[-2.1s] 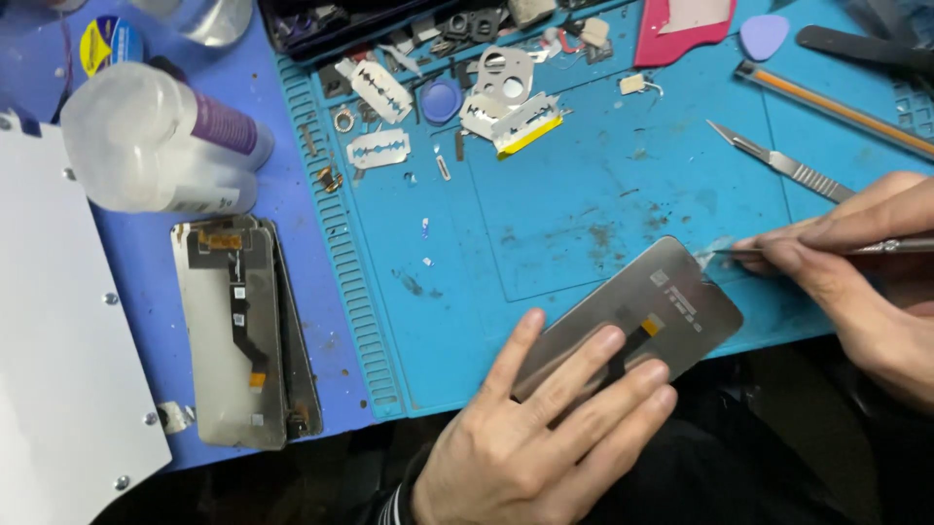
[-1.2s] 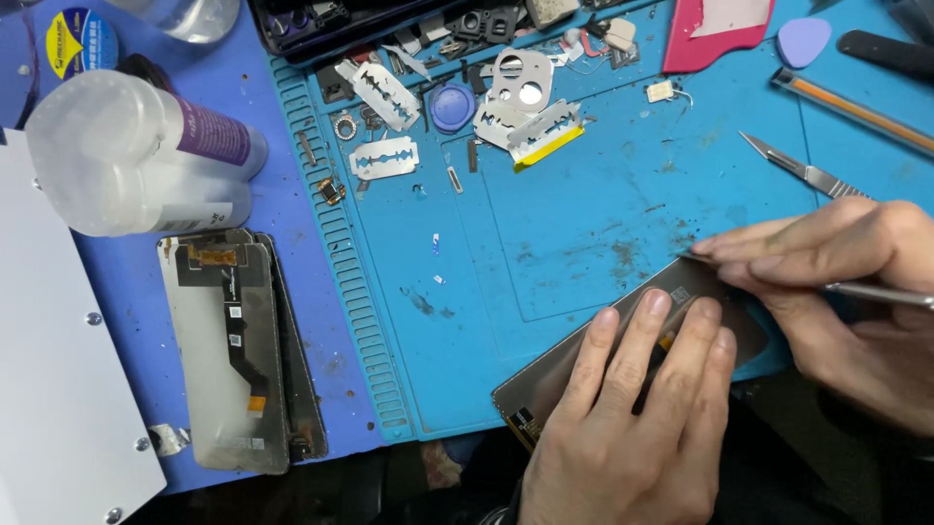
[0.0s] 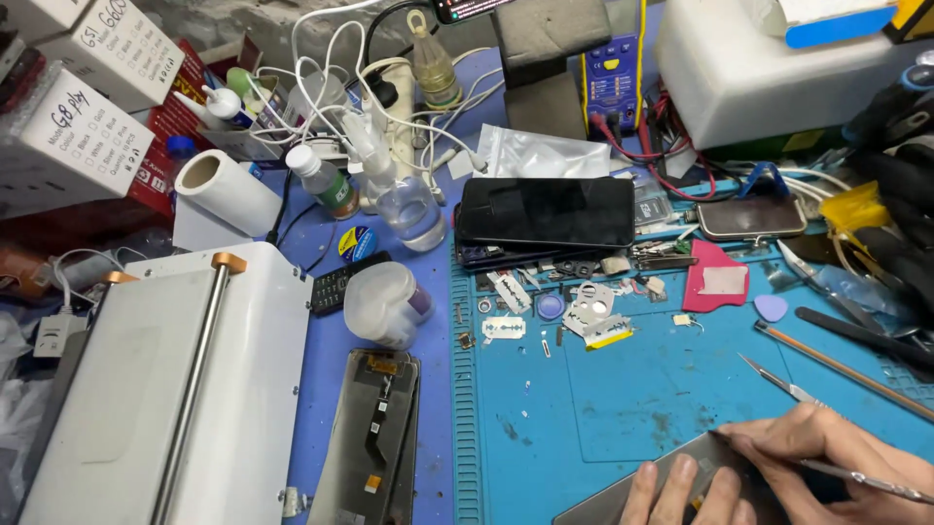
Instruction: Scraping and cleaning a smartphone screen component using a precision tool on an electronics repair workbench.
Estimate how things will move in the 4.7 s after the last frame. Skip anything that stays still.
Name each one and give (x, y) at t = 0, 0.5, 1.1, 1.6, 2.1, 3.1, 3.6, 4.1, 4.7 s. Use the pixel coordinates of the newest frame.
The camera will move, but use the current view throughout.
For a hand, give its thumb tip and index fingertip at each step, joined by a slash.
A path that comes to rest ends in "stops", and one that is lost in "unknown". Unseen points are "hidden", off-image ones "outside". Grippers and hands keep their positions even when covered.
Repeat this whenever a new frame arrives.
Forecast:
grey phone screen panel with flex cable: (668, 496) (672, 505) (678, 508) (679, 506) (667, 518) (670, 509) (665, 502) (660, 496) (669, 501)
left hand: (754, 519)/(744, 488) outside/(752, 502) outside/(759, 502) outside/(760, 501) outside/(745, 514) (740, 507)/(737, 482) unknown
right hand: (748, 435)/(749, 456) (741, 433)/(750, 457) (752, 427)/(767, 461) (759, 436)/(772, 464) (745, 449)/(782, 467) (750, 438)/(785, 463) (762, 462)/(758, 437) (741, 434)/(754, 460) (740, 419)/(757, 460)

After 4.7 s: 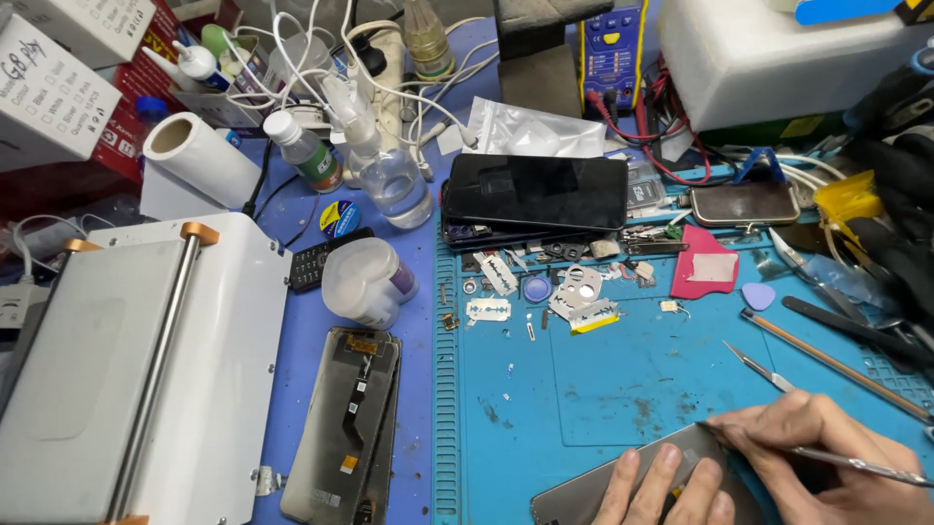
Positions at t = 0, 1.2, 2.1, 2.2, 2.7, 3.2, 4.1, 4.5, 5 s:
grey phone screen panel with flex cable: (654, 489) (627, 497) (626, 495) (625, 495) (629, 496) (625, 494) (629, 494) (627, 496) (637, 518)
slim metal precision knife: (817, 454) (775, 441) (784, 445) (780, 446) (807, 455) (810, 448) (826, 453) (818, 451) (799, 450)
left hand: outside/(729, 485) (693, 512)/(700, 487) (686, 511)/(698, 485) (686, 510)/(696, 486) (690, 512)/(701, 488) (687, 513)/(697, 489) (688, 515)/(699, 491) (687, 515)/(699, 491) outside/(712, 512)
right hand: (734, 409)/(749, 452) (715, 426)/(745, 431) (714, 418)/(724, 443) (714, 420)/(728, 449) (735, 433)/(728, 450) (739, 426)/(733, 448) (757, 439)/(745, 446) (752, 434)/(737, 449) (738, 444)/(783, 465)

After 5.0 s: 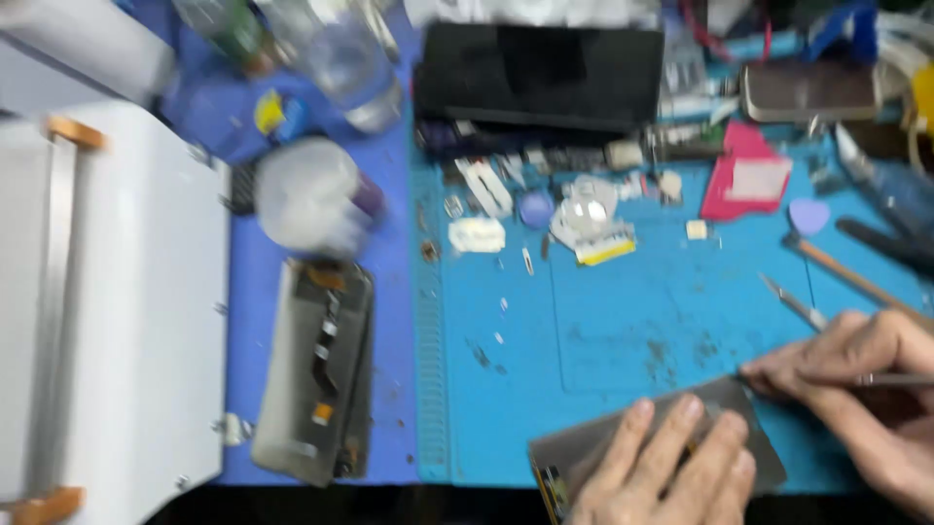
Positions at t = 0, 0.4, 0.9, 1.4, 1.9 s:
grey phone screen panel with flex cable: (657, 456) (656, 434) (655, 410) (655, 408) (660, 417)
slim metal precision knife: (858, 379) (872, 365) (875, 374) (894, 376) (902, 382)
right hand: (779, 371)/(835, 396) (770, 342)/(817, 381) (781, 354)/(822, 395) (790, 351)/(802, 388) (794, 355)/(810, 394)

